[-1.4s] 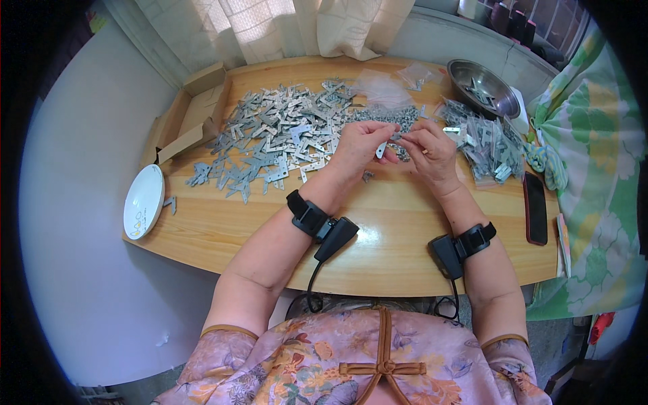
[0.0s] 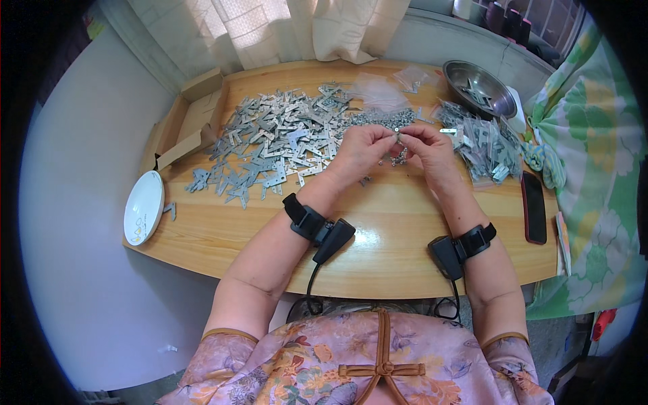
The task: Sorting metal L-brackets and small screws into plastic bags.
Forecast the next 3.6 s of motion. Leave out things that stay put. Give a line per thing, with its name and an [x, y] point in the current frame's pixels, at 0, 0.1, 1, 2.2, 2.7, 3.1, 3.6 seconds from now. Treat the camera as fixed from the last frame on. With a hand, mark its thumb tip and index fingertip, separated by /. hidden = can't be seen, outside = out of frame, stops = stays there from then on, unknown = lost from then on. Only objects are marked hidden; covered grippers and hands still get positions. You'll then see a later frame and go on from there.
metal L-bracket: [395, 139] [392, 152] [402, 147] hidden hidden hidden hidden
left hand: [393, 137]/[397, 136] [396, 143]/[402, 145] [403, 146]/[409, 135] [400, 147]/[405, 137] [399, 141]/[400, 132] stops
right hand: [403, 138]/[401, 131] [402, 138]/[401, 131] [407, 130]/[407, 131] [405, 130]/[412, 139] [410, 131]/[415, 126] [404, 136]/[408, 132] [402, 135]/[409, 115]

